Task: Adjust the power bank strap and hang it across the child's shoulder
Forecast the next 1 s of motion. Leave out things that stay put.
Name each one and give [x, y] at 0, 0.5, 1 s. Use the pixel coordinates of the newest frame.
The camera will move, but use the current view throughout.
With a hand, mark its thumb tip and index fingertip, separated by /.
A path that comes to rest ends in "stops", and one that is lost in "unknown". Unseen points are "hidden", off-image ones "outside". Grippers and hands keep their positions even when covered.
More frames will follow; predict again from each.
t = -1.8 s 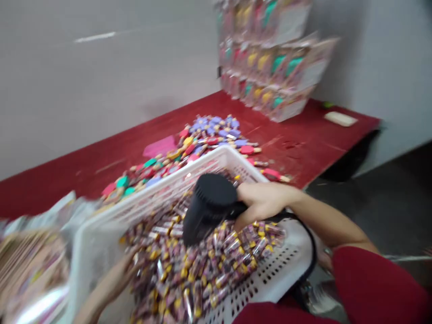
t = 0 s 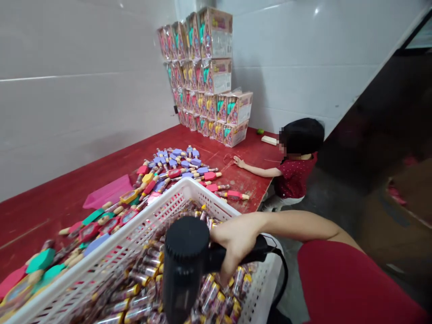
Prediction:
black heat gun: [188, 257] [190, 273] [212, 231]
right hand: [225, 300]/[206, 271] [216, 316]/[197, 300] [220, 270]/[223, 259]

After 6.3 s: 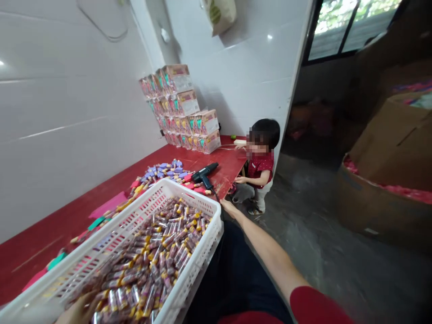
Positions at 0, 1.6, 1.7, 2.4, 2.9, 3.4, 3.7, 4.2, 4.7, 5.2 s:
cream power bank: [240, 143] hidden [231, 139] [237, 165] [243, 177] [243, 175] [250, 183] [261, 193] [264, 192] [254, 197]
beige ribbon strap: [228, 147] [249, 132] [254, 136] [265, 179] [269, 189] [262, 180] [260, 178] [273, 178] [267, 169] [260, 172]

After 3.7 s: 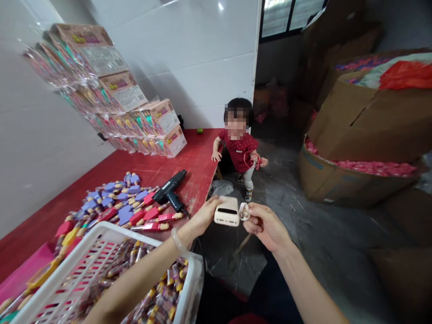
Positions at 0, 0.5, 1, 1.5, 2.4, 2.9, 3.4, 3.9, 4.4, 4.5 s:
cream power bank: [227, 212] [244, 234] [248, 229] [236, 245] [237, 231] [231, 242] [236, 239] [227, 251] [231, 242] [226, 238]
beige ribbon strap: [244, 241] [265, 242] [250, 215] [240, 220] [244, 215] [237, 214] [232, 231] [219, 228] [236, 225] [231, 218]
left hand: [223, 195]/[228, 199] [248, 215]/[246, 224] [244, 215]/[243, 213] [244, 221]/[240, 227] [244, 214]/[243, 218] [230, 211]/[234, 213] [236, 226]/[246, 232] [237, 222]/[234, 223] [237, 214]/[241, 220] [233, 218]/[236, 217]
right hand: [244, 211]/[250, 217] [250, 213]/[250, 219] [255, 216]/[259, 224] [244, 220]/[245, 225] [234, 219]/[234, 216] [232, 216]/[232, 218] [234, 214]/[242, 215] [232, 224]/[232, 214] [234, 220]/[228, 211] [232, 218]/[229, 218]

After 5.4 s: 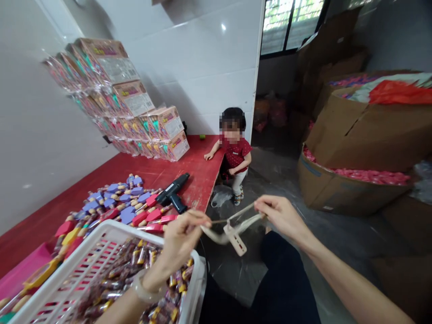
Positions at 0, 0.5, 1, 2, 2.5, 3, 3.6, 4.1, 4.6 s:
cream power bank: [235, 239] [244, 244] [242, 240] [243, 245] [234, 223] [235, 230] [225, 229] [251, 243] [245, 233]
beige ribbon strap: [240, 221] [235, 207] [272, 210] [237, 229] [232, 202] [236, 212] [236, 211] [252, 236] [247, 225]
left hand: [207, 224]/[210, 228] [223, 227]/[239, 210] [247, 206]/[246, 213] [238, 218]/[240, 214] [228, 197]/[237, 192] [216, 193]/[225, 196] [232, 210]/[229, 210] [247, 225]/[240, 216] [251, 223]/[246, 228]
right hand: [254, 203]/[257, 214] [240, 195]/[244, 201] [245, 183]/[255, 194] [239, 226]/[233, 225] [234, 192]/[228, 192] [243, 204]/[242, 213] [242, 218]/[237, 224] [237, 216]/[233, 220] [248, 219]/[251, 225]

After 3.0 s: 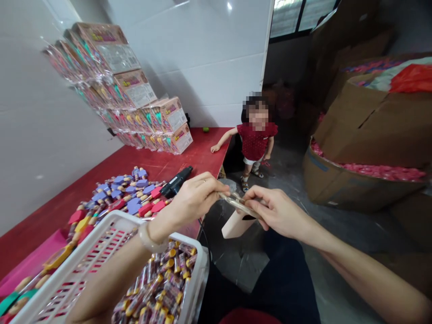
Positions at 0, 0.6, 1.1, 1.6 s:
cream power bank: [238, 224] [227, 222] [253, 237] [248, 226]
beige ribbon strap: [240, 206] [239, 204] [254, 229] [250, 219]
left hand: [220, 186]/[228, 190] [235, 204]/[232, 203] [250, 219]/[243, 210] [254, 217]/[249, 222]
right hand: [247, 199]/[245, 207] [245, 212]/[240, 218] [240, 210]/[236, 214] [251, 213]/[253, 219]

